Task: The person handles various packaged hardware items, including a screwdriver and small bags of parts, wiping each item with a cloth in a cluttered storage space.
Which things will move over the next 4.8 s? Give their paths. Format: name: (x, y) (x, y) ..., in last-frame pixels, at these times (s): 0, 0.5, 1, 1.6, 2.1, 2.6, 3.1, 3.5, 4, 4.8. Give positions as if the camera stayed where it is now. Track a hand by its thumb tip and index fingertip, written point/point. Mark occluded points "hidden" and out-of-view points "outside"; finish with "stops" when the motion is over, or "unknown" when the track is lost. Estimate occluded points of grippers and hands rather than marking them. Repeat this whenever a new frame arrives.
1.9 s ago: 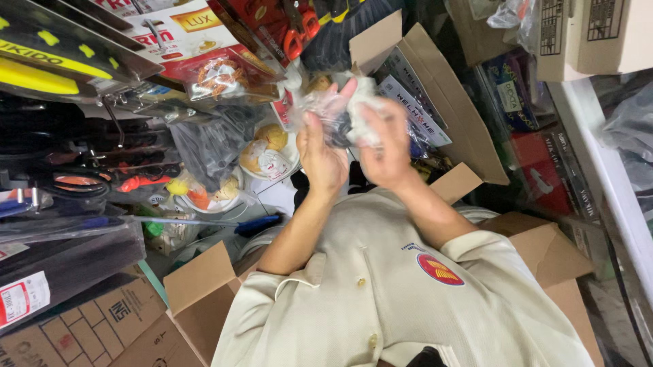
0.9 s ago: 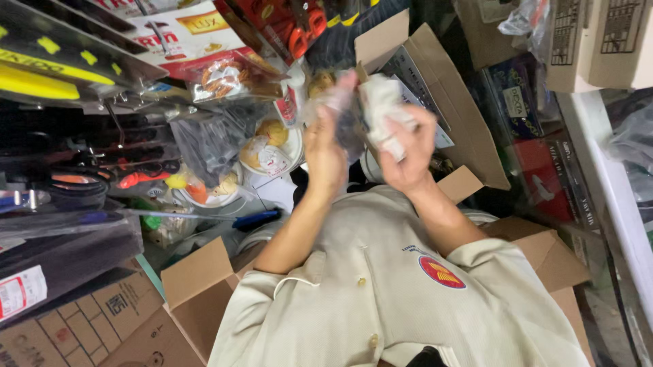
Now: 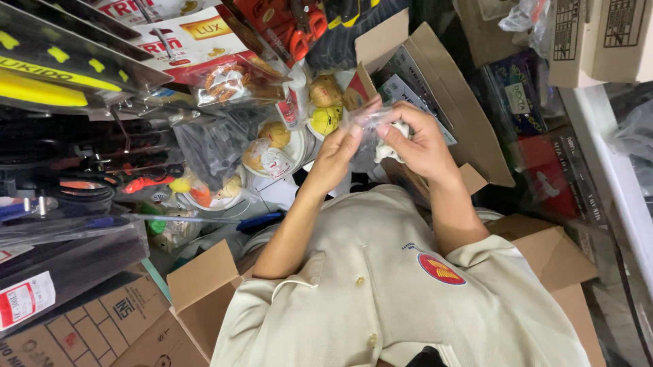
white wiping cloth: (392, 145) (364, 151) (373, 147) (385, 141) (381, 143) (343, 161) (335, 184) (306, 176) (226, 142) (183, 78)
dark cable in clear bag: (367, 133) (348, 117) (370, 122) (359, 128) (362, 123) (321, 142) (307, 164) (252, 166) (158, 100) (127, 33)
left hand: (358, 130)/(376, 109) (341, 120)/(351, 98) (366, 133)/(366, 106) (350, 123)/(359, 123) (353, 128)/(354, 125) (311, 152)/(315, 150) (300, 168)/(302, 166) (240, 167)/(244, 166) (154, 107)/(159, 99) (108, 26)/(116, 24)
right hand: (377, 129)/(379, 128) (353, 158)/(360, 111) (354, 143)/(355, 125) (370, 158)/(372, 123) (370, 128)/(365, 120) (331, 149)/(324, 144) (323, 165)/(317, 163) (294, 177)/(284, 167) (215, 140)/(165, 98) (173, 72)/(112, 9)

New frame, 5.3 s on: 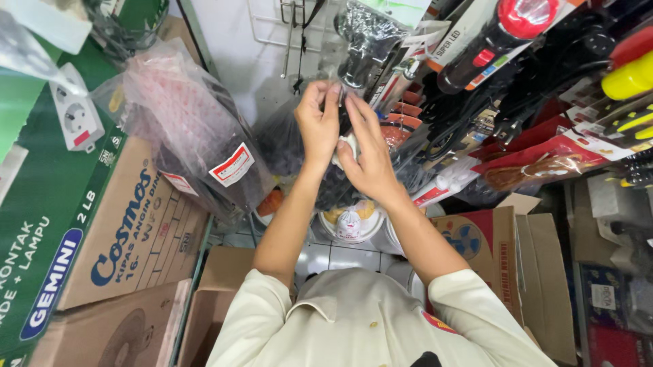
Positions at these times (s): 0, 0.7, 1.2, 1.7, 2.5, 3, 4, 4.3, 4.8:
white wiping cloth: (346, 150) (335, 147) (375, 208) (424, 250) (569, 278) (503, 274) (506, 283) (558, 285) (556, 277)
dark cable in clear bag: (340, 97) (330, 98) (307, 124) hidden hidden hidden hidden hidden hidden
bagged black cable with blue plug: hidden hidden hidden hidden hidden hidden (508, 272) (555, 270) (536, 248)
left hand: (336, 85)/(335, 87) (323, 80)/(323, 75) (356, 210)/(368, 197) (399, 245)/(407, 246) (523, 266)/(527, 257) (519, 258)/(521, 251) (492, 255)/(492, 249) (520, 256)/(521, 244) (547, 228)/(547, 224)
right hand: (342, 146)/(349, 102) (333, 142)/(343, 91) (370, 210)/(373, 191) (417, 247)/(421, 239) (569, 267)/(571, 268) (497, 278)/(504, 263) (505, 275)/(509, 276) (554, 276)/(557, 270) (552, 265)/(549, 253)

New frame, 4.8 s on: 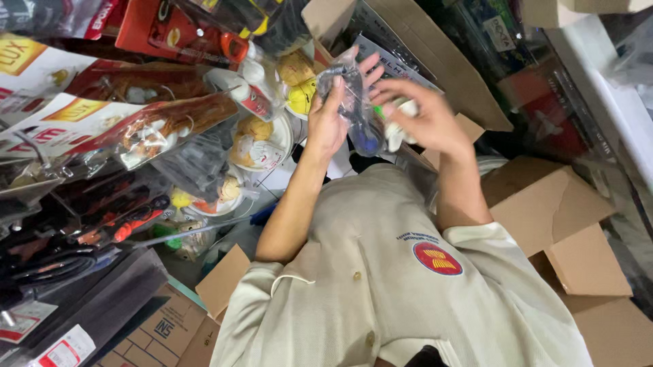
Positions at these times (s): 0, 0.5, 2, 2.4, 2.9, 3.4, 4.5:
white wiping cloth: (399, 120) (357, 88) (425, 89) (366, 81) (340, 101) (347, 91) (339, 113)
bagged black cable with blue plug: (353, 107) (357, 137) (346, 115) (358, 132) (309, 82) (291, 75) (304, 87)
left hand: (338, 79)/(356, 50) (353, 105)/(357, 73) (330, 95)/(337, 85) (340, 97)/(353, 83) (285, 84)/(294, 64) (249, 82)/(257, 60) (305, 91)/(305, 62)
right hand: (384, 110)/(378, 92) (345, 110)/(345, 86) (428, 94)/(425, 65) (391, 57)/(372, 54) (338, 122)/(331, 93) (347, 123)/(354, 82) (339, 138)/(332, 111)

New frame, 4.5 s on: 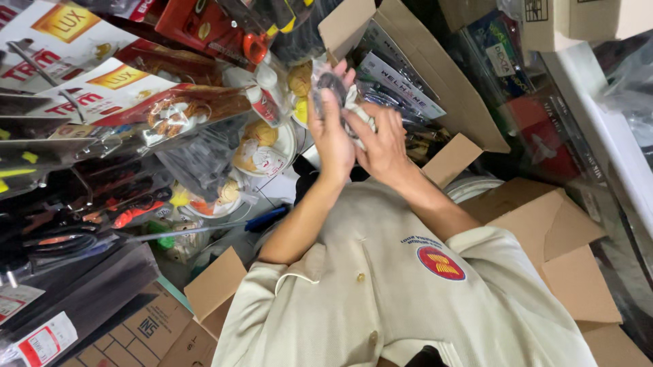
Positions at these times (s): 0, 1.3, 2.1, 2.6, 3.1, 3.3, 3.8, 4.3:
white wiping cloth: (358, 117) (388, 128) (387, 121) (384, 122) (382, 122) (380, 121) (382, 122) (384, 130)
bagged black cable with blue plug: (329, 90) (330, 104) (348, 90) (350, 91) (349, 94) (350, 97) (351, 92) (337, 91)
left hand: (330, 92)/(330, 67) (280, 86)/(314, 57) (364, 119)/(365, 111) (361, 116)/(359, 113) (360, 114)/(362, 109) (360, 119)/(360, 117) (362, 120)/(364, 110) (337, 100)/(341, 81)
right hand: (355, 142)/(352, 114) (367, 132)/(371, 106) (369, 132)/(375, 118) (364, 130)/(365, 119) (363, 131)/(366, 124) (365, 130)/(368, 124) (365, 128)/(367, 122) (365, 138)/(372, 124)

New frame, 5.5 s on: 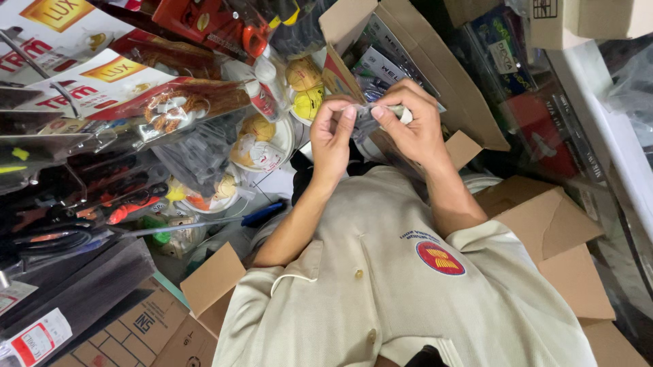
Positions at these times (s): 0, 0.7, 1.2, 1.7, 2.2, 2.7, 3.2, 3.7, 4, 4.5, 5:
white wiping cloth: (400, 113) (383, 123) (334, 137) (273, 179) (157, 185) (46, 102) (27, 84) (49, 115) (82, 135) (202, 154) (291, 133)
bagged black cable with blue plug: (364, 120) (356, 128) (306, 157) (261, 192) (160, 209) (71, 120) (55, 102) (70, 81) (47, 94) (69, 156) hidden
left hand: (352, 110)/(356, 108) (348, 121)/(346, 119) (301, 159)/(300, 151) (243, 188)/(242, 187) (141, 211)/(127, 205) (28, 108)/(37, 109) (8, 87)/(18, 86) (6, 65)/(19, 67) outside/(9, 67) (151, 181)/(141, 177) (263, 139)/(259, 130)
right hand: (373, 111)/(377, 104) (355, 127)/(357, 112) (310, 145)/(309, 141) (256, 198)/(249, 182) (139, 201)/(135, 194) (20, 116)/(26, 106) outside/(8, 83) (27, 112)/outside (82, 132)/(1, 108) (187, 154)/(171, 147) (272, 133)/(266, 122)

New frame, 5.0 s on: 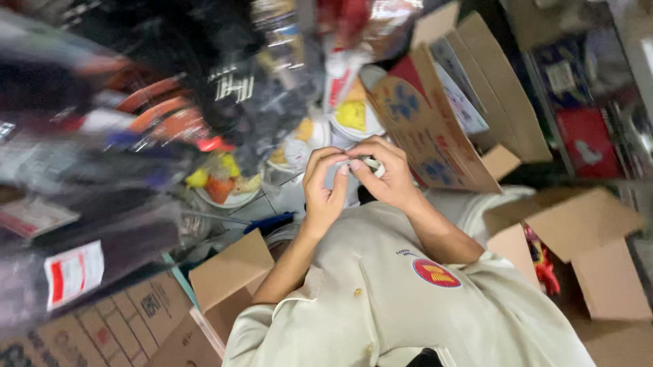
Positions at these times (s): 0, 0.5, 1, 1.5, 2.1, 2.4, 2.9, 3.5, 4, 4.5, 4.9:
white wiping cloth: (371, 166) (526, 122) (498, 113) (481, 142) (512, 105) (471, 120) (465, 115) (461, 140) (419, 138) (525, 89) (429, 116)
bagged grey cable with blue plug: hidden hidden (450, 113) (450, 113) (464, 95) (431, 105) (404, 136) (389, 161) (370, 195) (391, 167) (390, 166)
left hand: (343, 166)/(344, 157) (464, 129)/(470, 116) (475, 102)/(479, 93) (470, 100)/(473, 93) (481, 89)/(466, 66) (446, 83)/(452, 77) (410, 117)/(419, 110) (404, 139)/(408, 134) (410, 151)/(417, 144) (411, 148)/(416, 127) (417, 148)/(413, 118)
right hand: (354, 163)/(352, 152) (516, 108)/(521, 102) (490, 113)/(492, 101) (453, 129)/(457, 125) (496, 111)/(500, 101) (453, 124)/(454, 109) (444, 110)/(448, 107) (477, 111)/(475, 115) (418, 119)/(415, 117) (566, 68)/(537, 65) (436, 98)/(430, 99)

